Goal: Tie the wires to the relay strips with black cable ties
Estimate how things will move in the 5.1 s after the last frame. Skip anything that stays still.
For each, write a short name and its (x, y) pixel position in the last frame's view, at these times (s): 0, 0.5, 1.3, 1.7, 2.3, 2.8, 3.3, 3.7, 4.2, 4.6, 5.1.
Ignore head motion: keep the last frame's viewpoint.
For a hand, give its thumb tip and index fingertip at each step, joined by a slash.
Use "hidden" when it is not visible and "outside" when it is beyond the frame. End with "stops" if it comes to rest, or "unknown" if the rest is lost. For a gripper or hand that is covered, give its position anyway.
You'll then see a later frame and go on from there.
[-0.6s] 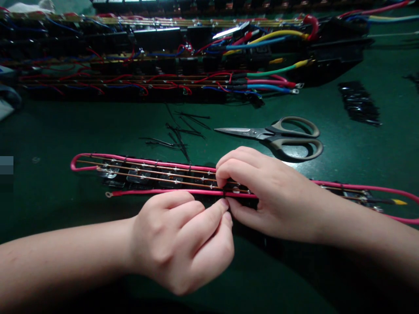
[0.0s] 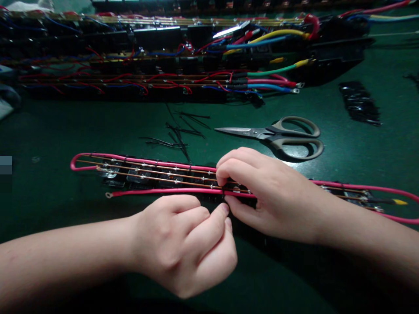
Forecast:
left hand: (226, 242)/(228, 228) (226, 234)/(228, 225) (224, 229)/(231, 224) (223, 233)/(227, 225) (221, 236)/(223, 227) (221, 232)/(223, 224) (224, 245)/(224, 228) (226, 248)/(225, 229) (224, 245)/(224, 228) (227, 249)/(227, 229) (230, 241)/(229, 232)

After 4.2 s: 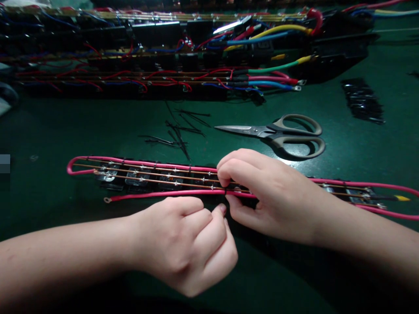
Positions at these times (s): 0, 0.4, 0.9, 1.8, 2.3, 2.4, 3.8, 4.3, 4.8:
left hand: (224, 244)/(224, 227) (226, 248)/(227, 228) (230, 240)/(229, 231) (230, 236)/(229, 231) (229, 230)/(232, 222) (229, 226)/(231, 220) (226, 229)/(232, 215) (220, 242)/(232, 221) (221, 239)/(231, 217)
right hand: (233, 190)/(225, 192) (232, 190)/(225, 192) (231, 192)/(224, 192) (226, 190)/(232, 199) stops

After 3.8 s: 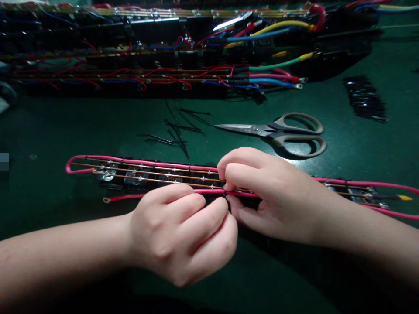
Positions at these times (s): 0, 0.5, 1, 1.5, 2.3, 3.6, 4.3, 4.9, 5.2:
black cable tie: hidden hidden hidden hidden hidden hidden (175, 143) (175, 137) (174, 134)
left hand: (226, 229)/(232, 215) (220, 241)/(232, 220) (221, 239)/(231, 216) (217, 236)/(227, 217) (221, 230)/(222, 223) (167, 126)/(168, 125) (172, 139)/(171, 142) (171, 132)/(173, 131) (170, 124)/(171, 121)

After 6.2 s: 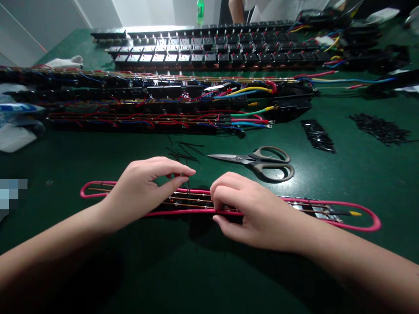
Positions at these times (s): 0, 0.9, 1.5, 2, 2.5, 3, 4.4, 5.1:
relay strip with red wire: (228, 204) (226, 202) (226, 203) (226, 204) (225, 204) (226, 203) (230, 204) (244, 208)
black cable tie: (189, 185) (205, 197) (216, 195) (215, 193) (216, 193) (218, 191) stops
left hand: (186, 177)/(193, 175) (195, 194)/(193, 196) (200, 202)/(196, 206) (203, 215)/(199, 207) (205, 213)/(198, 213) (184, 209)/(192, 182) (172, 204)/(185, 194) (198, 211)/(209, 192)
right hand: (217, 215)/(219, 216) (214, 203)/(214, 208) (218, 187)/(219, 191) (219, 183)/(217, 186) (219, 184)/(218, 185) (220, 179)/(222, 182) (221, 185)/(221, 188) (221, 176)/(224, 178)

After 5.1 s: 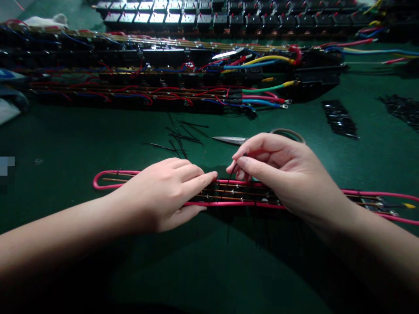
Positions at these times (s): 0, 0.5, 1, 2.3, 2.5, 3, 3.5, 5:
relay strip with red wire: (254, 194) (253, 195) (254, 194) (246, 193) (246, 193) (246, 193) (253, 193) (252, 193)
left hand: (201, 197)/(215, 176) (204, 202)/(214, 174) (206, 199)/(215, 177) (147, 184)/(174, 174) (149, 187)/(173, 174) (157, 192)/(170, 181) (204, 201)/(206, 173) (213, 199)/(218, 178)

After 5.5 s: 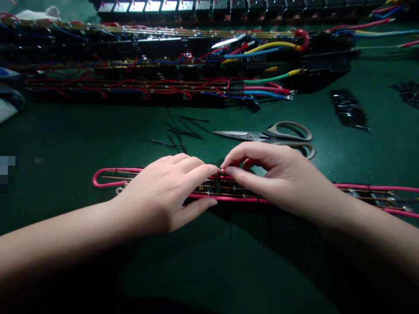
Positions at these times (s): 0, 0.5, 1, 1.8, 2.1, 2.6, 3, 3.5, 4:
black cable tie: (221, 174) (220, 181) (219, 181) (221, 181) (220, 185) stops
left hand: (212, 195)/(217, 175) (216, 203)/(226, 208) (216, 201)/(219, 205) (216, 201)/(215, 206) (217, 202)/(217, 204) (217, 191)/(218, 198) (216, 188)/(215, 195) stops
right hand: (226, 170)/(223, 173) (224, 177)/(221, 181) (223, 179)/(222, 184) (224, 177)/(220, 181) (223, 180)/(220, 183) (224, 184)/(226, 187) (223, 188)/(224, 188) stops

